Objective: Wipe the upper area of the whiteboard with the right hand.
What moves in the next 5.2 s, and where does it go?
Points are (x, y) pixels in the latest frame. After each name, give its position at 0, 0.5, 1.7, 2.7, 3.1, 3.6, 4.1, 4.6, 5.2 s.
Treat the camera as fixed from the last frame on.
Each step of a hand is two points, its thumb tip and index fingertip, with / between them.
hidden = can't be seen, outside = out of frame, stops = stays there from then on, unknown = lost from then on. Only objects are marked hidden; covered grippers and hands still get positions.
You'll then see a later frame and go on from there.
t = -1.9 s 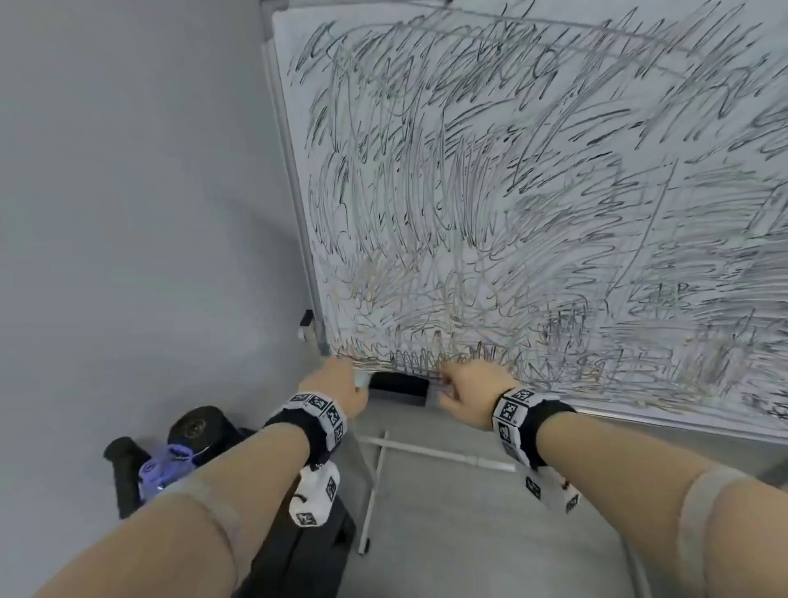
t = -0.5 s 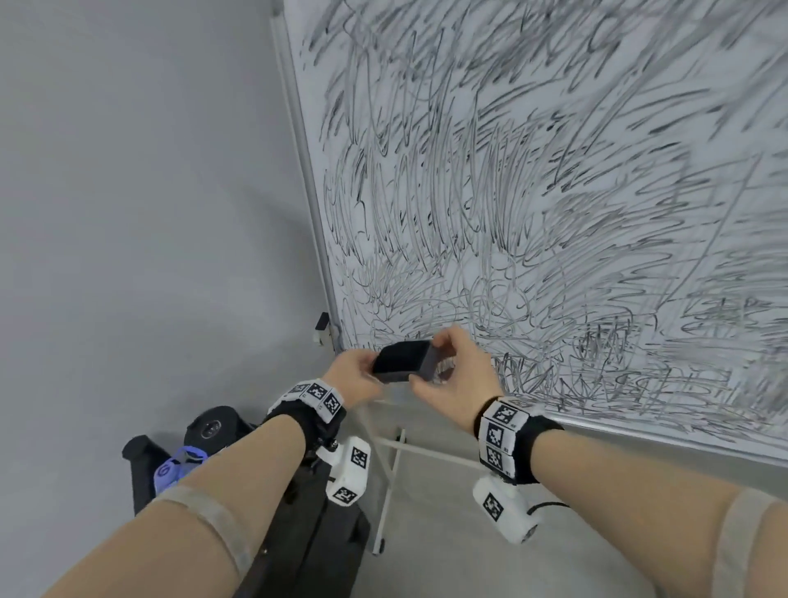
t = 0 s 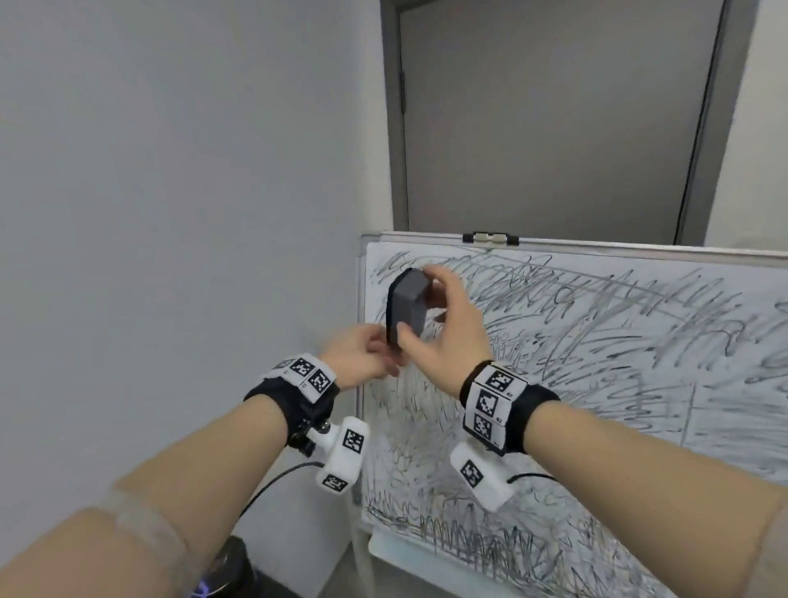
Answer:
dark grey whiteboard eraser: (408, 306) (388, 259) (388, 259) (436, 273) (448, 270) (471, 261) (487, 274) (533, 264) (587, 267)
left hand: (380, 372)/(398, 355) (362, 247)/(377, 208) (364, 259)/(385, 234) (382, 275)/(402, 237) (383, 276)/(404, 240) (387, 278)/(406, 237) (388, 277)/(407, 238) (390, 282)/(406, 238) (393, 273)/(403, 242)
right hand: (400, 327)/(421, 275) (404, 277)/(392, 260) (399, 282)/(388, 263) (448, 286)/(438, 267) (462, 283)/(451, 264) (485, 277)/(471, 258) (505, 287)/(488, 266) (548, 280)/(535, 260) (600, 284)/(588, 261)

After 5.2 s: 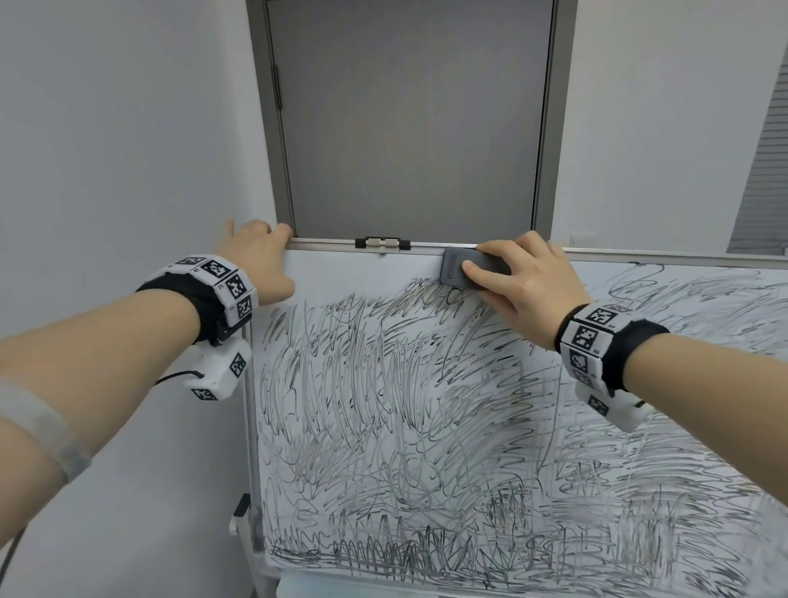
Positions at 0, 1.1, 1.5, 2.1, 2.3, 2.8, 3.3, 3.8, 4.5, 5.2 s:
dark grey whiteboard eraser: (470, 269) (487, 285) (436, 295) (589, 287) (544, 285) (590, 274) (593, 294) (671, 295) (711, 286) (651, 289)
left hand: (276, 284)/(286, 249) (392, 256)/(404, 250) (416, 286)/(432, 244) (410, 277)/(425, 251) (440, 281)/(451, 253) (470, 271)/(490, 250) (505, 268)/(529, 255) (529, 265)/(558, 247) (530, 270)/(556, 253) (543, 271)/(555, 250)
right hand: (482, 284)/(470, 263) (497, 300)/(485, 279) (454, 315)/(437, 292) (602, 311)/(591, 284) (558, 308)/(547, 279) (606, 300)/(593, 273) (609, 323)/(600, 293) (680, 325)/(681, 295) (713, 313)/(712, 284) (655, 318)/(652, 290)

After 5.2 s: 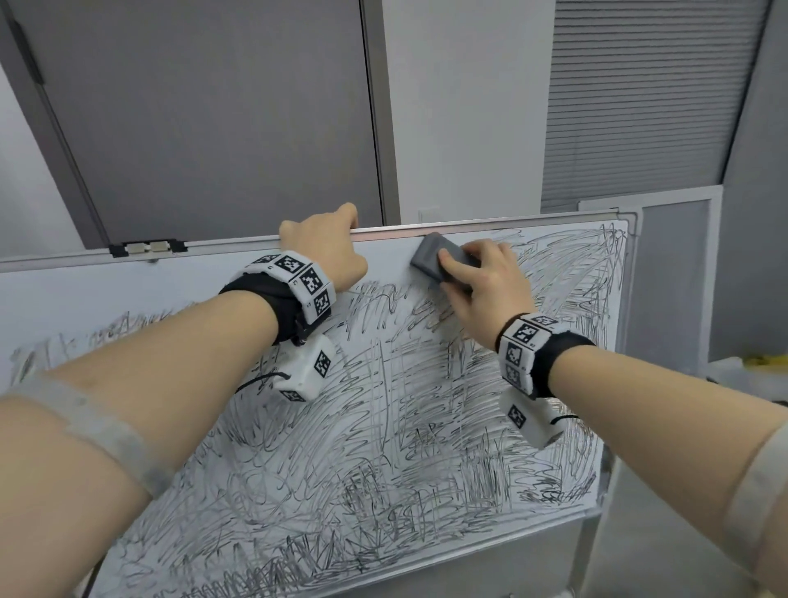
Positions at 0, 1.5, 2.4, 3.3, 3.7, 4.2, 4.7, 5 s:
dark grey whiteboard eraser: (441, 260) (482, 247) (531, 256) (618, 256) (618, 281) (613, 276) (613, 282) (615, 297)
left hand: (340, 257)/(350, 233) (450, 236)/(439, 240) (481, 258)/(499, 220) (499, 254)/(514, 221) (499, 256)/(512, 221) (500, 259)/(515, 221) stops
right hand: (448, 287)/(442, 261) (480, 273)/(477, 246) (531, 280)/(532, 255) (613, 266)/(620, 248) (611, 292)/(619, 274) (607, 292)/(616, 272) (608, 300)/(616, 279) (609, 313)/(618, 291)

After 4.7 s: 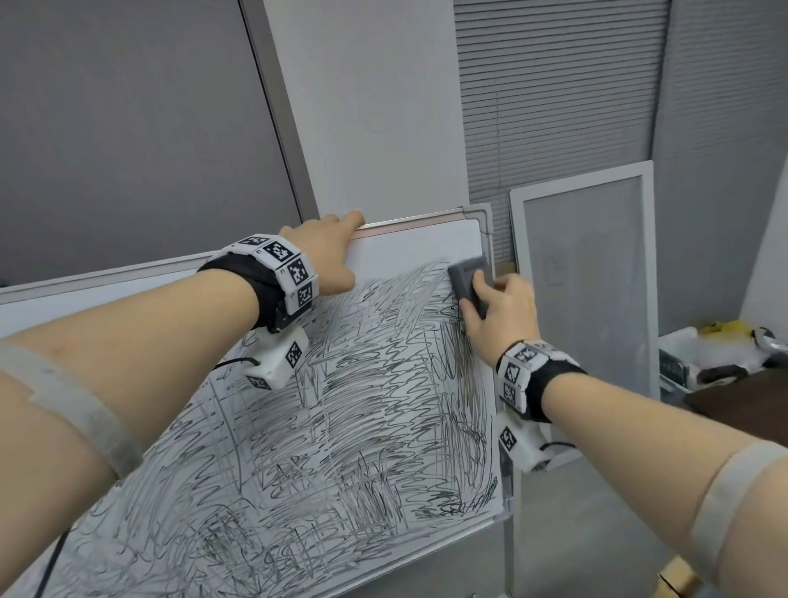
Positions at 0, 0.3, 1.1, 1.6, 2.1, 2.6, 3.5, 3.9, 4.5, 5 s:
dark grey whiteboard eraser: (470, 285) (475, 301) (464, 277) (445, 274) (437, 289) (417, 319) (389, 351) (357, 310) (365, 320) (343, 313)
left hand: (337, 273)/(358, 231) (340, 273)/(360, 232) (340, 274)/(359, 233) (344, 276)/(361, 236) (346, 277)/(362, 234) (344, 276)/(362, 234) (325, 273)/(328, 239) (312, 263)/(298, 242) (302, 267)/(304, 234) (299, 271)/(300, 235)
right hand: (465, 305)/(475, 281) (469, 319)/(480, 294) (452, 293)/(464, 271) (438, 293)/(447, 267) (433, 312)/(440, 282) (414, 345)/(419, 315) (386, 378)/(389, 349) (354, 337)/(358, 306) (360, 345)/(366, 316) (342, 339)/(343, 311)

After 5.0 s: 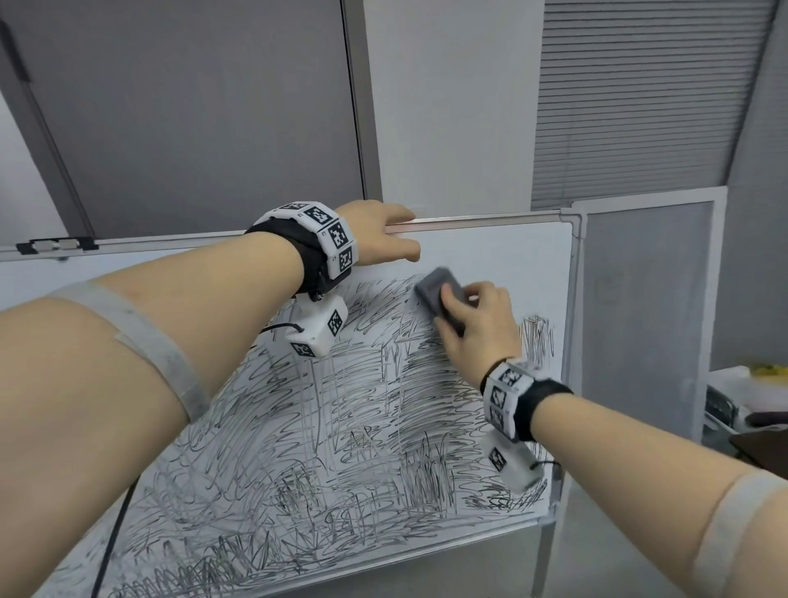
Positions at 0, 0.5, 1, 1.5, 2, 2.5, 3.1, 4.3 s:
dark grey whiteboard eraser: (443, 297) (429, 275) (398, 268) (375, 258) (341, 263) (314, 285) (277, 266) (211, 283)
left hand: (420, 251)/(412, 219) (367, 251)/(350, 227) (353, 265)/(357, 237) (337, 255)/(336, 229) (265, 253)/(277, 232) (203, 251)/(241, 230) (190, 262)/(212, 236) (117, 258)/(132, 231)
right hand: (440, 321)/(444, 295) (430, 302)/(428, 275) (403, 292)/(398, 267) (391, 276)/(377, 256) (355, 283)/(342, 261) (328, 305)/(314, 283) (292, 283)/(280, 262) (219, 296)/(214, 280)

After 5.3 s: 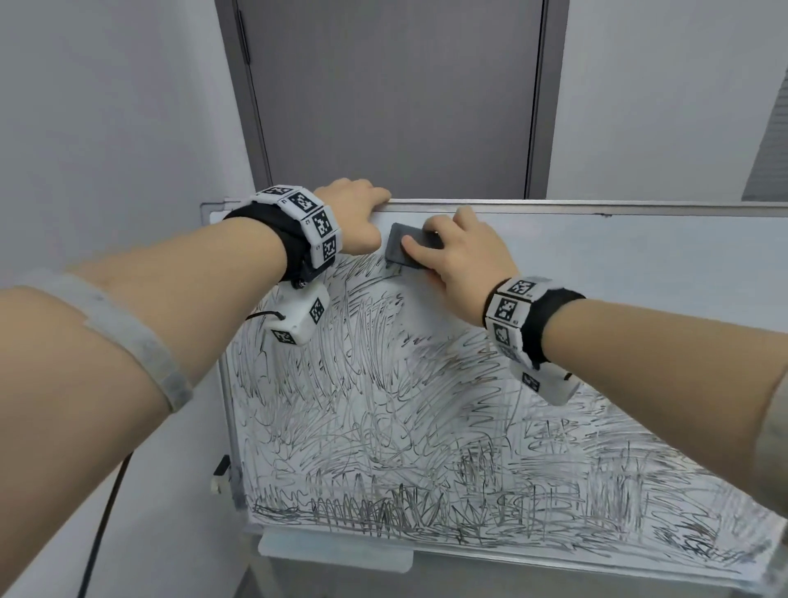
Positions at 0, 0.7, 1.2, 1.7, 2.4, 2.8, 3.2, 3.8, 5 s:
dark grey whiteboard eraser: (412, 248) (376, 310) (348, 256) (318, 248) (287, 333) (260, 273) (249, 270) (220, 265) (241, 378)
left hand: (364, 239)/(379, 219) (357, 239)/(357, 219) (334, 210)/(313, 211) (311, 191)/(300, 211) (270, 203)/(270, 212) (257, 213)/(275, 203) (220, 196)/(236, 199) (200, 215)/(230, 215) (239, 215)/(236, 205)
right hand: (428, 259)/(413, 240) (401, 324)/(373, 305) (361, 273)/(343, 250) (326, 265)/(314, 243) (307, 348)/(282, 329) (280, 288)/(258, 266) (274, 286)/(247, 261) (249, 275)/(221, 251) (273, 387)/(240, 374)

